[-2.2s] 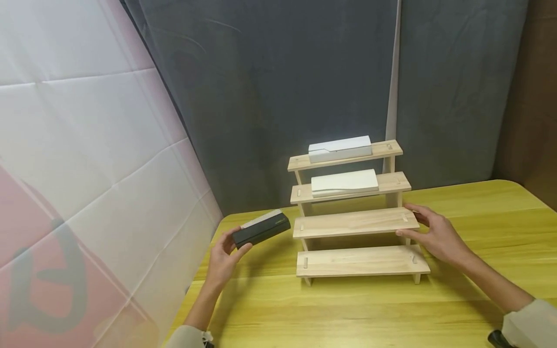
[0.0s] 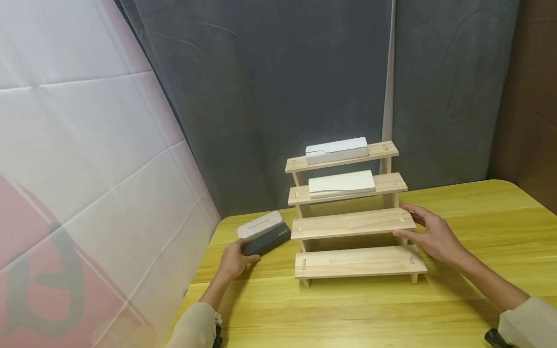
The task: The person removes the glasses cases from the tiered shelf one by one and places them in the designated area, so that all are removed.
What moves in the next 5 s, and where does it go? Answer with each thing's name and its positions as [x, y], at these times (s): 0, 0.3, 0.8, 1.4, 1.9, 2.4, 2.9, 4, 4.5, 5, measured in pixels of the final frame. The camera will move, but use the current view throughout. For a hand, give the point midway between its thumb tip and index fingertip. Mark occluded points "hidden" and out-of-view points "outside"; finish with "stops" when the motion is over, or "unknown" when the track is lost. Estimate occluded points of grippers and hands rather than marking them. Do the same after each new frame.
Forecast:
left hand: [244, 246] [244, 246] [242, 246] [240, 246] [236, 246] [230, 234] [232, 220] [259, 200] [275, 196] [288, 190]

